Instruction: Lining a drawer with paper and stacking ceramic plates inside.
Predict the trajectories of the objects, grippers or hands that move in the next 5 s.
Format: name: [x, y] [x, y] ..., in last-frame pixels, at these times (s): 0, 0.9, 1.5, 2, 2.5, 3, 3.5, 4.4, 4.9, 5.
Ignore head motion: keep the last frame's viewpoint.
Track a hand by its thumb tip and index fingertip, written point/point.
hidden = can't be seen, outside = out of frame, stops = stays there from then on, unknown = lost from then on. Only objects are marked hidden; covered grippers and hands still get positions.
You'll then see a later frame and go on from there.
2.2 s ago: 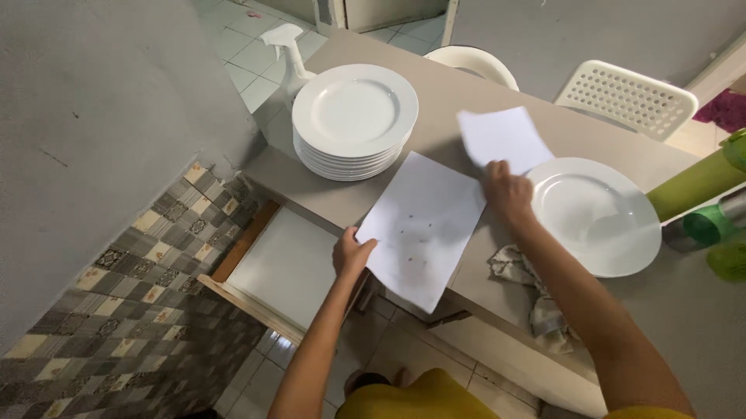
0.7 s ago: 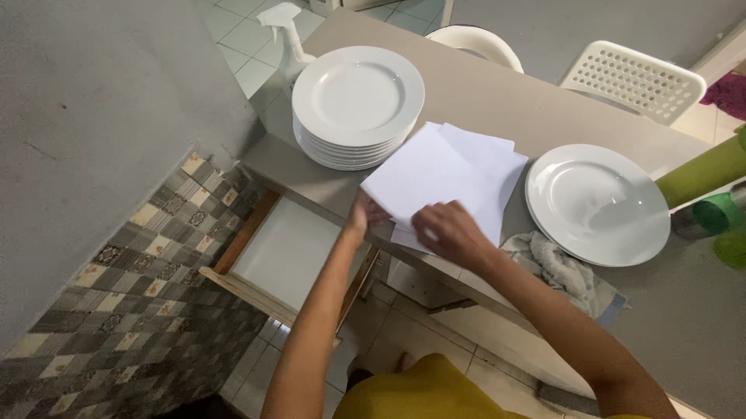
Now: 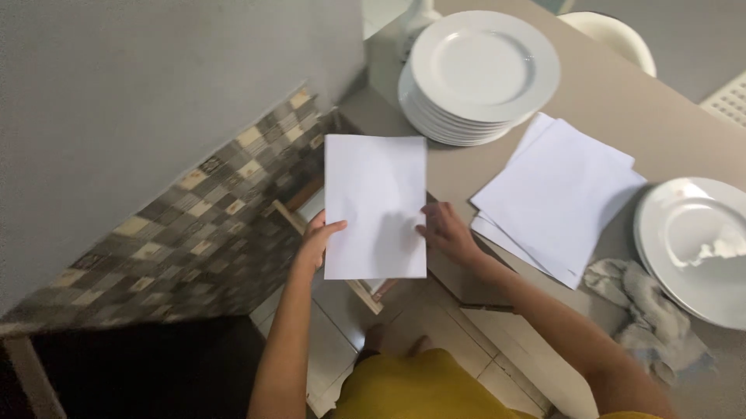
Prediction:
white paper sheet: [375, 206] [343, 218] [361, 220] [359, 224] [355, 221] [363, 208] stops
left hand: [348, 225]/[343, 213] [336, 224]/[329, 217] [308, 228]/[297, 224] [306, 231]/[295, 226] [310, 228]/[301, 221] [347, 208]/[350, 200] [466, 206]/[463, 194] [490, 201]/[486, 191] stops
right hand: [418, 231]/[421, 215] [372, 222]/[365, 240] [402, 208]/[406, 198] [392, 209]/[400, 202] [392, 215]/[399, 203] [405, 207]/[404, 198] [493, 216]/[522, 196] [499, 215]/[518, 197] [500, 211]/[514, 203] [499, 211]/[513, 203]

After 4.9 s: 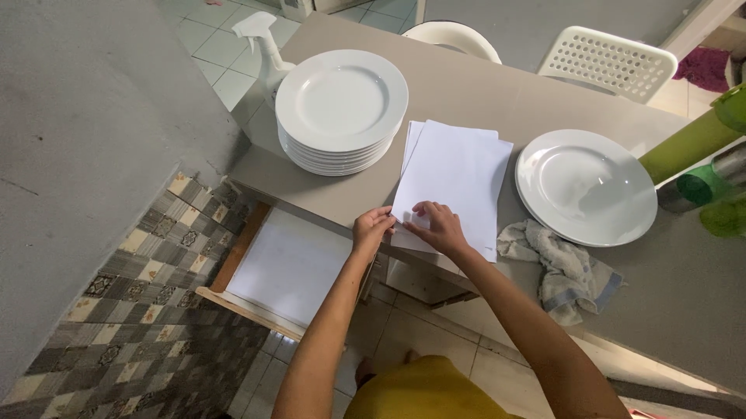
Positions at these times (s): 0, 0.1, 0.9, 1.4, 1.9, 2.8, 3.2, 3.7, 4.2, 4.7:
white paper sheet: [450, 186] [450, 187] [451, 186] [451, 187] [456, 183] [354, 219] [258, 255] [305, 282] [304, 257] [312, 254]
left hand: [395, 219]/[392, 208] [394, 219]/[391, 208] [397, 219]/[394, 209] [394, 219]/[393, 212] [389, 218]/[382, 211] [311, 219]/[309, 229] [234, 283]/[234, 287] [276, 303]/[274, 304] [297, 281]/[295, 280] [301, 268]/[308, 273]
right hand: [405, 226]/[415, 213] [404, 226]/[413, 214] [406, 221]/[411, 219] [406, 224]/[410, 221] [417, 215]/[418, 213] [389, 203]/[409, 187] [310, 256]/[318, 241] [336, 264]/[341, 259] [336, 273]/[331, 251] [341, 278]/[336, 265]

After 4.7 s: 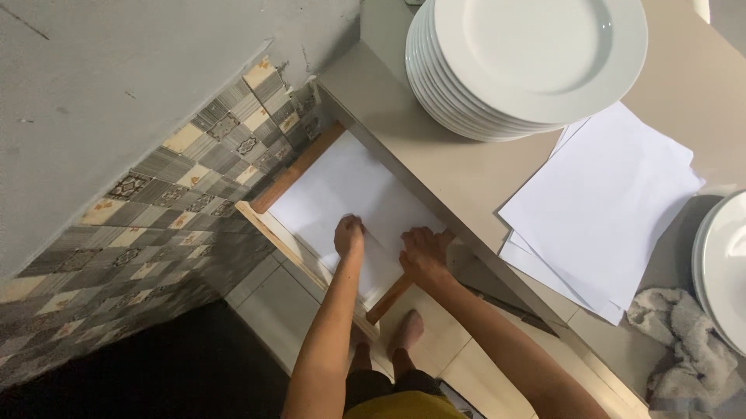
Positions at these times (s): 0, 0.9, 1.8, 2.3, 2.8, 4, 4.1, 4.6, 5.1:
white paper sheet: [371, 204] [377, 210] [366, 224] stops
white ceramic plate: [726, 268] [726, 268] [726, 268] [726, 268] [726, 268] [728, 258] [730, 259] [742, 269] outside
left hand: [356, 217]/[361, 225] [356, 209]/[354, 210] [355, 211]/[353, 206] [363, 213]/[370, 211] [420, 202]/[425, 204] [726, 255]/[702, 232] [726, 253]/[703, 232] [721, 269]/[708, 242] outside/[718, 234]
right hand: [404, 254]/[404, 237] [396, 261]/[406, 244] [409, 248]/[404, 238] [436, 251]/[436, 242] [497, 239]/[497, 228] outside outside outside outside

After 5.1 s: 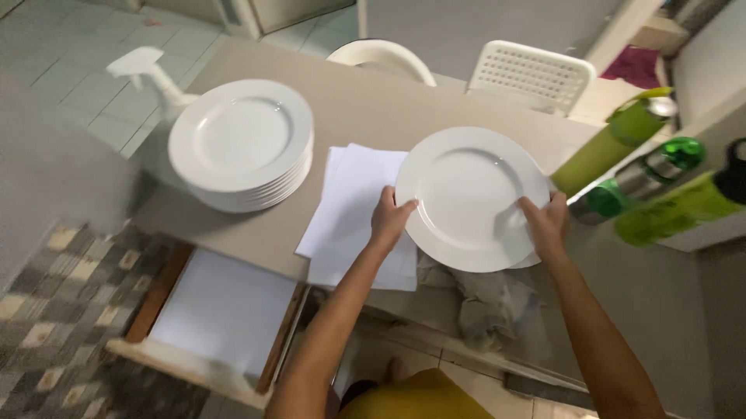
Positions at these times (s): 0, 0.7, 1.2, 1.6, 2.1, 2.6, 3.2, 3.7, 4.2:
white ceramic plate: [473, 199] [241, 291] [196, 340] [216, 317] [233, 303] stops
left hand: [414, 204]/[403, 200] [151, 334]/[145, 340] [119, 359]/[119, 366] [152, 338]/[149, 338] [178, 315]/[177, 325] [182, 311]/[185, 322] [176, 309]/[173, 307] [221, 254]/[231, 253] [402, 229]/[410, 228]
right hand: [518, 200]/[542, 199] [288, 270]/[308, 255] [221, 330]/[255, 311] [234, 312]/[268, 295] [255, 291]/[284, 276] [247, 287]/[275, 276] [238, 309]/[243, 289] [283, 251]/[281, 243] [486, 218]/[491, 213]

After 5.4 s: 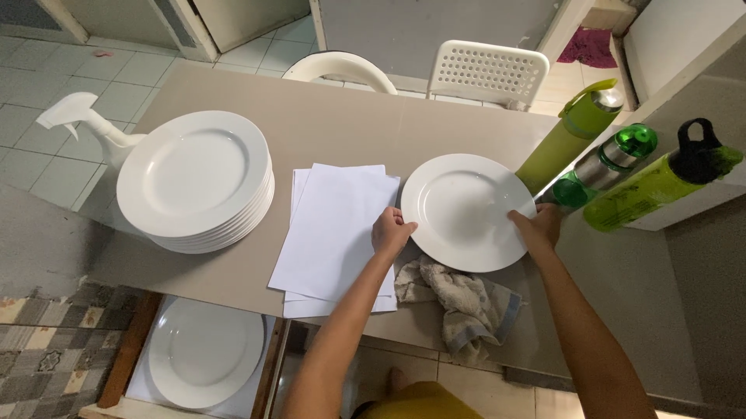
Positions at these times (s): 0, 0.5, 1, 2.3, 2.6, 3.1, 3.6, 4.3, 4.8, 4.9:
white ceramic plate: [467, 212] [444, 207] [375, 228] [224, 367] [229, 353] [238, 336] [234, 338] [231, 337] [222, 340] [216, 343]
left hand: [415, 227]/[403, 219] [380, 228]/[372, 218] [297, 264]/[290, 270] [117, 418]/outside [125, 398]/[129, 404] [140, 392]/[139, 392] [162, 385]/[157, 386] [158, 384]/[152, 384] [161, 385]/[143, 384] [155, 384]/[136, 382]
right hand: [507, 214]/[531, 211] [483, 208]/[508, 203] [402, 227]/[425, 213] [216, 368]/[244, 343] [212, 347]/[245, 326] [237, 326]/[267, 305] [208, 331]/[247, 309] [220, 332]/[251, 310] [235, 342]/[236, 318] [225, 351]/[223, 326]

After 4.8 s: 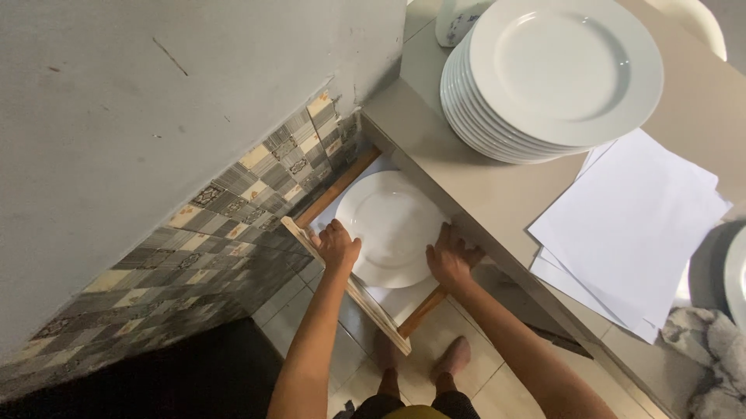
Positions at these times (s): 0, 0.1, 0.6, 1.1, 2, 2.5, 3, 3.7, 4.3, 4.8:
white plate with thin rim line: [737, 277] [737, 277] [737, 277] [737, 277] [707, 271] [720, 265] [627, 214] [400, 237] [383, 239] [394, 234]
left hand: [355, 240]/[340, 228] [359, 238]/[345, 226] [481, 222]/[477, 218] [722, 282]/[716, 274] outside/[728, 253] outside/[744, 256] [668, 233]/[638, 230] [353, 265]/[344, 267] [328, 234]/[323, 235] [335, 227]/[334, 226]
right hand: [433, 247]/[448, 227] [430, 251]/[441, 229] [558, 254]/[562, 239] outside outside outside outside [487, 264]/[501, 250] [428, 256]/[445, 252] [449, 245]/[454, 236]

